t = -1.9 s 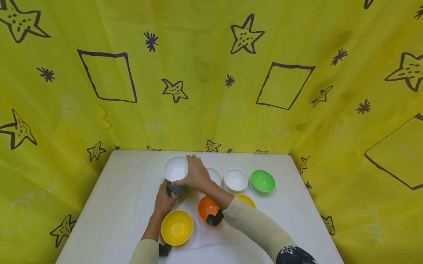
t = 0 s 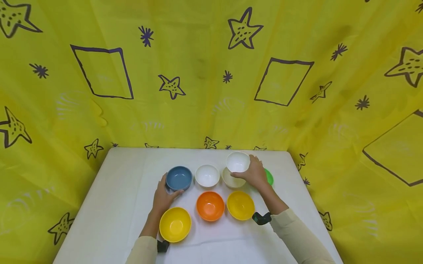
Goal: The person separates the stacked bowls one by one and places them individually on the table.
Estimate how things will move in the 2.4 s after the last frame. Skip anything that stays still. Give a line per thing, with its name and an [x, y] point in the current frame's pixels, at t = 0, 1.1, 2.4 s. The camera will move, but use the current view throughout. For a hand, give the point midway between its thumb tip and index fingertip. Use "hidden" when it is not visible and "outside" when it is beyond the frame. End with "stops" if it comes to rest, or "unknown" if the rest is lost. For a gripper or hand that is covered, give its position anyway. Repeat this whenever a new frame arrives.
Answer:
small white bowl: [238, 163] [261, 183] [268, 204]
right hand: [243, 167] [265, 189] [273, 208]

